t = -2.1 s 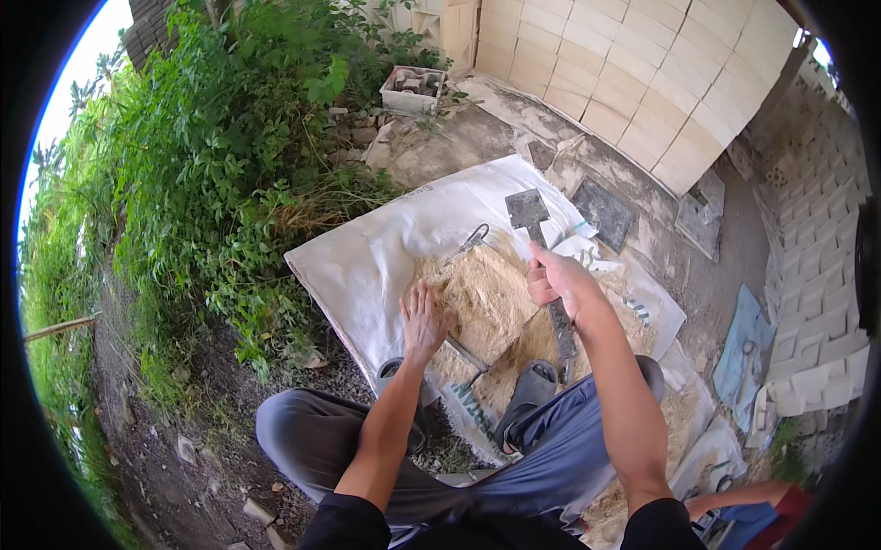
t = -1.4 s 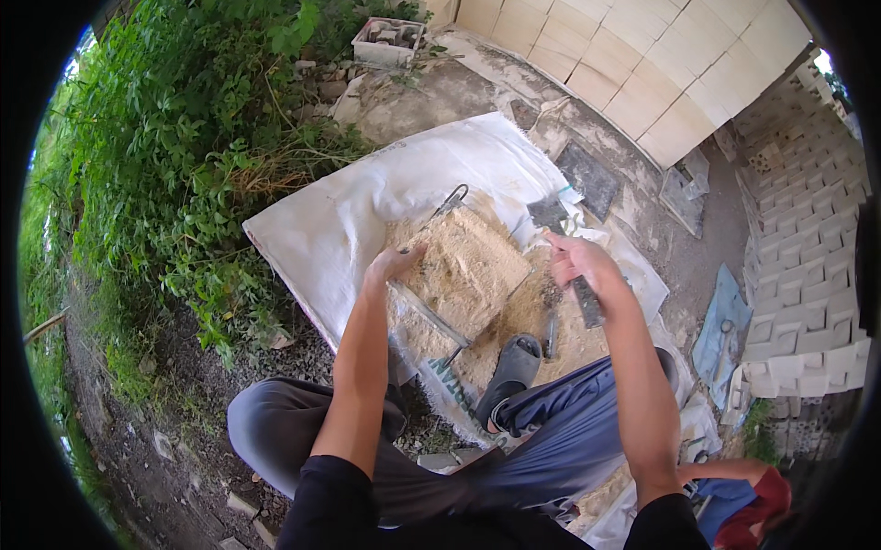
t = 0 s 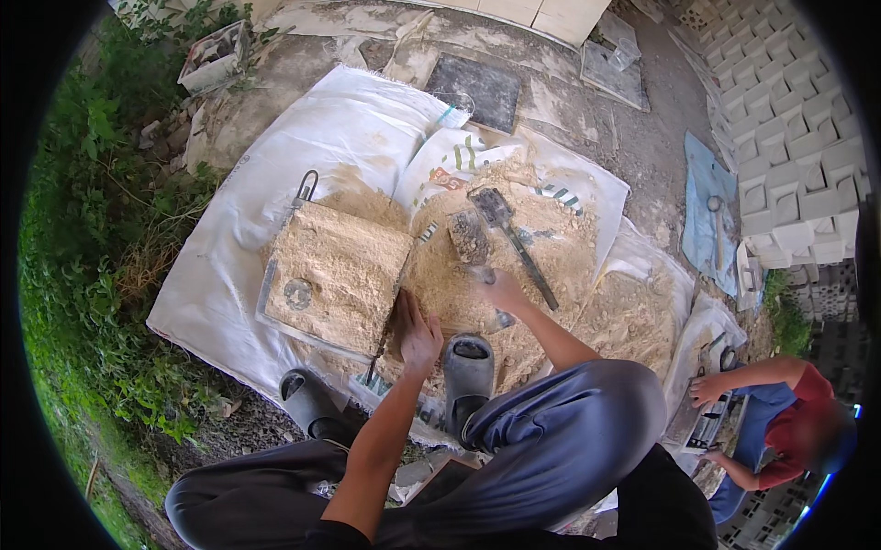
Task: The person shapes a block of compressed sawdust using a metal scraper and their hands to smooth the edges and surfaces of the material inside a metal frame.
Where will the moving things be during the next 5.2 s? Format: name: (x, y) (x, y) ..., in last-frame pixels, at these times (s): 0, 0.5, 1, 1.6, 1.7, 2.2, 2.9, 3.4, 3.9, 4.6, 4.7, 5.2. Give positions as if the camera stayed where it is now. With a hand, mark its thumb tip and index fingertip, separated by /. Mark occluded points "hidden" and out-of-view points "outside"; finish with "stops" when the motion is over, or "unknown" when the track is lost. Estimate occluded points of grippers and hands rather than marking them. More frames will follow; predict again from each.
small pointed metal trowel: (479, 264) (491, 293) (487, 332) (395, 272) (375, 255) (492, 239) (481, 327) (458, 277) (455, 220) (464, 265) stops
left hand: (433, 314)/(407, 293) (445, 285)/(438, 266) (436, 317)/(431, 301) (330, 274)/(327, 252) (303, 272)/(308, 256) (451, 284)/(442, 261) (443, 321)/(433, 301) (418, 258)/(403, 233) (322, 272)/(287, 266) (342, 238)/(328, 217) (316, 229)/(303, 212) (417, 236)/(405, 205)
right hand: (478, 287)/(488, 281) (505, 317)/(511, 306) (500, 345)/(496, 331) (427, 296)/(434, 278) (417, 286)/(421, 265) (502, 266)/(517, 262) (485, 336)/(496, 332) (470, 284)/(488, 287) (464, 249)/(477, 249) (537, 263)/(547, 248) (514, 266)/(528, 255) (510, 252)/(523, 251)

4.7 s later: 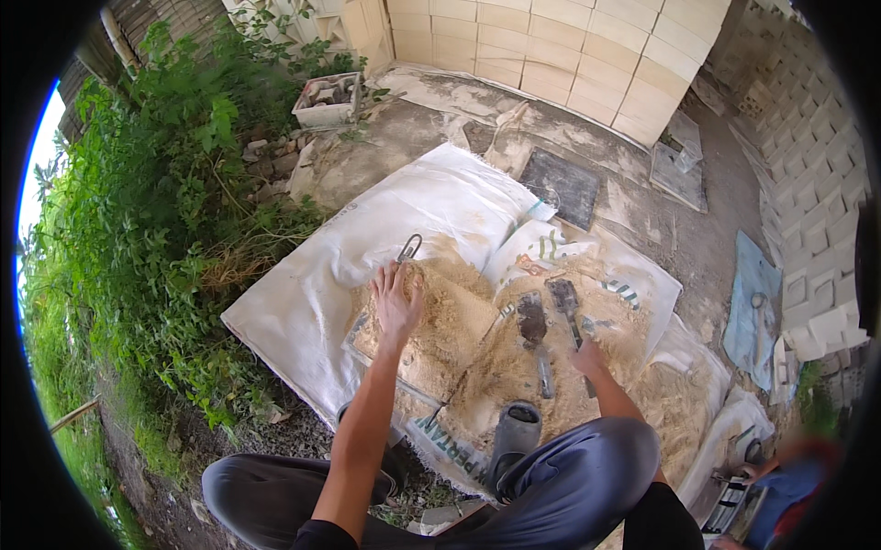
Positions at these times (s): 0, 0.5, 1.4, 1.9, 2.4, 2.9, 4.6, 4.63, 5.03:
flat rectangular metal tamping paddle with long handle: (574, 327) (578, 322) (437, 316) (452, 317) (452, 325) (453, 362) (459, 372) (457, 367) (474, 372)
left hand: (415, 284)/(405, 266) (500, 308)/(493, 280) (445, 328)/(437, 302) (436, 313)/(425, 287) (431, 319)/(421, 293) (391, 338)/(369, 325) (397, 351)/(379, 330) (397, 352)/(378, 331) (403, 353)/(383, 323)
right hand: (572, 349)/(586, 341) (572, 335)/(583, 336) (472, 323)/(475, 347) (464, 321)/(467, 343) (463, 327)/(466, 346) (471, 359)/(481, 377) (481, 374)/(487, 400) (480, 372)/(485, 399) (484, 378)/(496, 401)

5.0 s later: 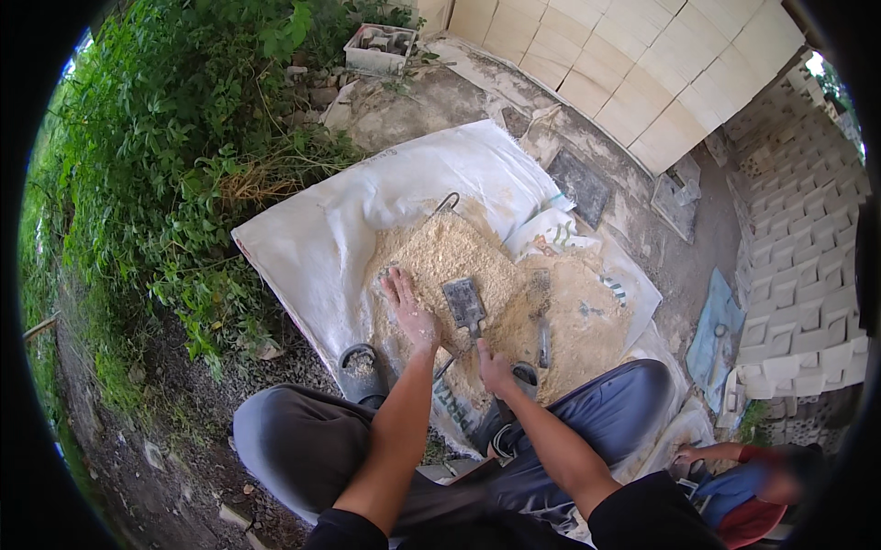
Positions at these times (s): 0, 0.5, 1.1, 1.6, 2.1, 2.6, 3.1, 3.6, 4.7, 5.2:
flat rectangular metal tamping paddle with long handle: (476, 333) (474, 336) (466, 347) (460, 344) (464, 344) (465, 345) (460, 336) (463, 334) (494, 263) (481, 263)
left hand: (408, 307)/(395, 275) (405, 313)/(390, 275) (401, 307)/(387, 276) (365, 271)/(373, 275) (362, 267)/(370, 273) (359, 272)/(368, 280) (362, 271)/(371, 280) (362, 269)/(369, 278) (444, 353)/(434, 325) (447, 348)/(433, 324)
right hand: (473, 344)/(478, 368) (478, 340)/(480, 365) (471, 353)/(476, 380) (466, 349)/(478, 372) (474, 349)/(492, 369) (473, 348)/(489, 368) (471, 343)/(484, 367) (471, 339)/(485, 363) (501, 275)/(489, 317) (494, 276)/(481, 318)

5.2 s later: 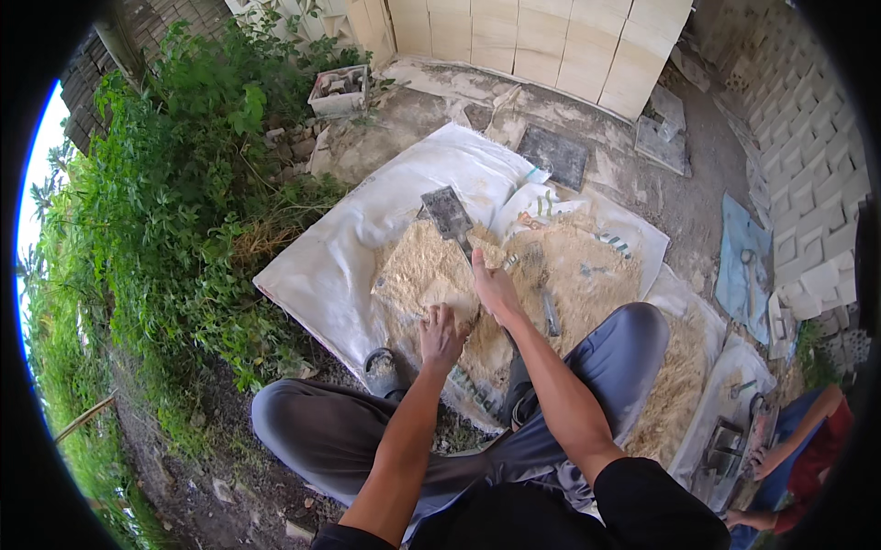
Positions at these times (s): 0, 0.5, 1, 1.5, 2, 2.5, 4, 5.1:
flat rectangular metal tamping paddle with long handle: (465, 245) (471, 271) (467, 262) (476, 325) (475, 319) (470, 313) (439, 310) (468, 301)
left hand: (464, 330)/(447, 311) (461, 333)/(443, 313) (457, 339)/(450, 316) (431, 310)/(426, 316) (414, 308)/(418, 311) stops
right hand: (477, 252)/(480, 295) (485, 268)/(496, 302) (477, 271)/(484, 305) (484, 335)/(493, 334) (478, 329)/(491, 333) (474, 328)/(490, 333) (442, 312)/(458, 317) (467, 315)/(481, 323)

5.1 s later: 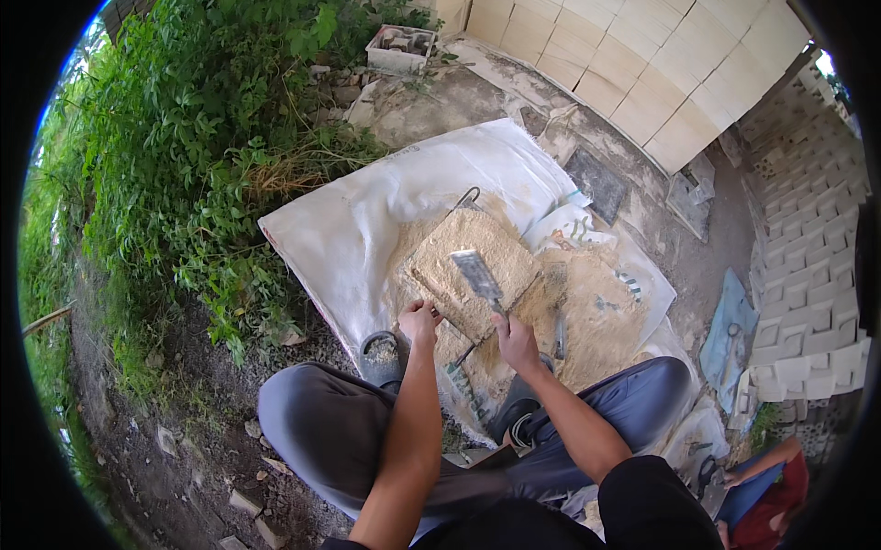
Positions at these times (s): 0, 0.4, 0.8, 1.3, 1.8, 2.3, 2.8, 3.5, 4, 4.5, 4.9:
flat rectangular metal tamping paddle with long handle: (496, 304) (505, 315) (549, 259) (542, 270) (508, 303) (498, 330) (494, 330) (487, 317) (471, 288) (496, 295) (499, 326)
left hand: (427, 302)/(427, 301) (432, 299)/(424, 296) (443, 253)/(414, 237) (487, 250)/(485, 238) (473, 317)/(474, 299) (416, 279)/(413, 283) (416, 278)/(411, 283) (422, 328)/(410, 325) (380, 330)/(374, 329) (410, 286)/(399, 286) (416, 281)/(418, 290)
right hand: (494, 319)/(501, 328) (512, 319)/(515, 341) (553, 270)/(542, 302) (553, 271)/(534, 307) (513, 305)/(510, 331) (502, 330)/(512, 351) (499, 332)/(511, 355) (492, 318)/(502, 345) (494, 298)/(491, 322) (503, 297)/(502, 328) (504, 326)/(515, 350)

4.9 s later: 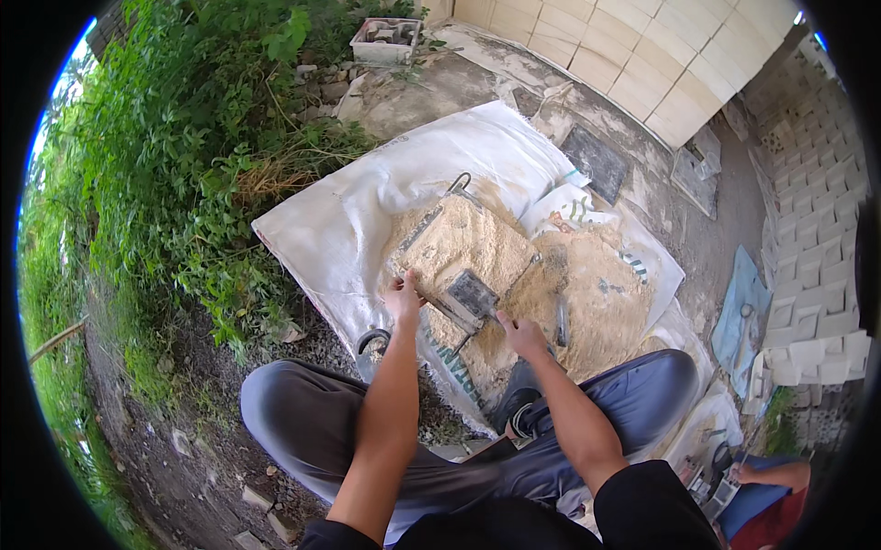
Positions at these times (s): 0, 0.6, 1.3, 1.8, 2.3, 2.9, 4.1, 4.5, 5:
flat rectangular metal tamping paddle with long handle: (496, 315) (492, 308) (535, 258) (515, 290) (489, 317) (500, 321) (493, 304) stops
right hand: (500, 315)/(514, 339) (495, 312)/(509, 337) (530, 268)/(536, 294) (519, 298)/(529, 316) (490, 315)/(501, 337) (502, 317)/(513, 341) (498, 308)/(508, 333) stops

